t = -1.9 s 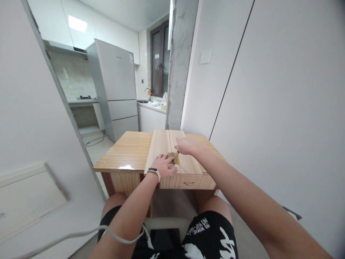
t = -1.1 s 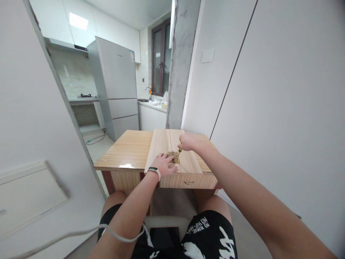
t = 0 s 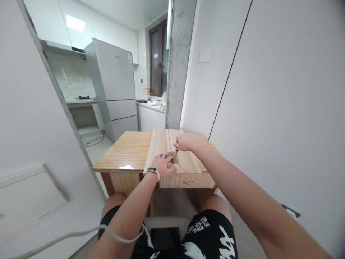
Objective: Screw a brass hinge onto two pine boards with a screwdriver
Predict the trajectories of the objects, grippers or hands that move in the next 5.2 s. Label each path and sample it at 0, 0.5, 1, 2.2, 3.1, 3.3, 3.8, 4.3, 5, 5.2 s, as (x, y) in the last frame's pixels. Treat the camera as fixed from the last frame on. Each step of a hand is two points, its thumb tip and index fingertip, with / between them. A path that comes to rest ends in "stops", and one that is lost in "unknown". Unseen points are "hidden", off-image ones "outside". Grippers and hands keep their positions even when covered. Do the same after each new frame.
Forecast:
yellow and black screwdriver: (177, 149) (175, 149) (177, 149) (176, 150) (176, 150) (177, 150) (176, 150) (178, 150) (178, 150) (183, 144)
right hand: (175, 145)/(178, 143) (174, 146)/(174, 142) (176, 144)/(178, 144) (175, 145)/(176, 143) (175, 145)/(177, 143) (175, 147)/(176, 145) (174, 146)/(177, 145) (177, 147)/(178, 144) (176, 147)/(179, 144) (182, 144)/(183, 141)

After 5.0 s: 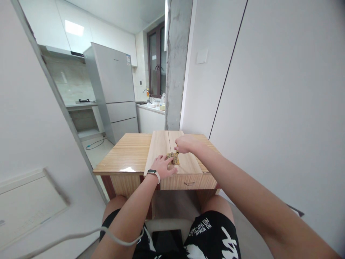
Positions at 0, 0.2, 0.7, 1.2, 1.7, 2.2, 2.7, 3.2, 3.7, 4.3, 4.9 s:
yellow and black screwdriver: (177, 151) (181, 145) (209, 154) (207, 157) (209, 152) stops
pine boards with brass hinge: (170, 150) (170, 150) (170, 150) (170, 150) (172, 149) (171, 148) (171, 147) (172, 132) (174, 120) (177, 106) (176, 107)
left hand: (177, 169)/(174, 158) (177, 169)/(174, 158) (175, 167)/(171, 154) (163, 157)/(161, 152) (155, 153)/(151, 152) (156, 151)/(153, 154) (158, 151)/(154, 152) (155, 143)/(151, 139) (154, 137)/(148, 131) (165, 133)/(159, 128) (158, 131)/(152, 125)
right hand: (176, 149)/(178, 146) (182, 145)/(183, 142) (211, 155)/(212, 156) (208, 163)/(210, 164) (189, 156)/(195, 156) (187, 153)/(189, 154) unknown

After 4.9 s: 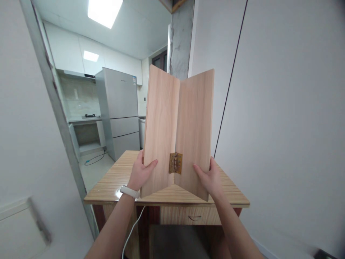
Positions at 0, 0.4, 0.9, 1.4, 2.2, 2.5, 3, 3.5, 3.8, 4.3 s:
pine boards with brass hinge: (177, 132) (179, 138) (178, 137) (178, 122) (178, 135) (181, 143) (179, 134) (181, 121) (177, 132) (175, 156)
left hand: (157, 160)/(151, 151) (154, 162)/(148, 152) (153, 161)/(148, 152) (166, 161)/(161, 156) (154, 161)/(149, 152) (153, 165)/(150, 155) (156, 159)/(151, 151) (168, 160)/(162, 152) (159, 159)/(154, 152) (154, 168)/(152, 162)
right hand: (195, 164)/(201, 158) (203, 167)/(207, 157) (204, 166)/(206, 156) (185, 164)/(189, 163) (200, 168)/(205, 158) (206, 171)/(207, 161) (202, 164)/(206, 156) (185, 163)/(188, 162) (195, 162)/(200, 158) (199, 172)/(199, 166)

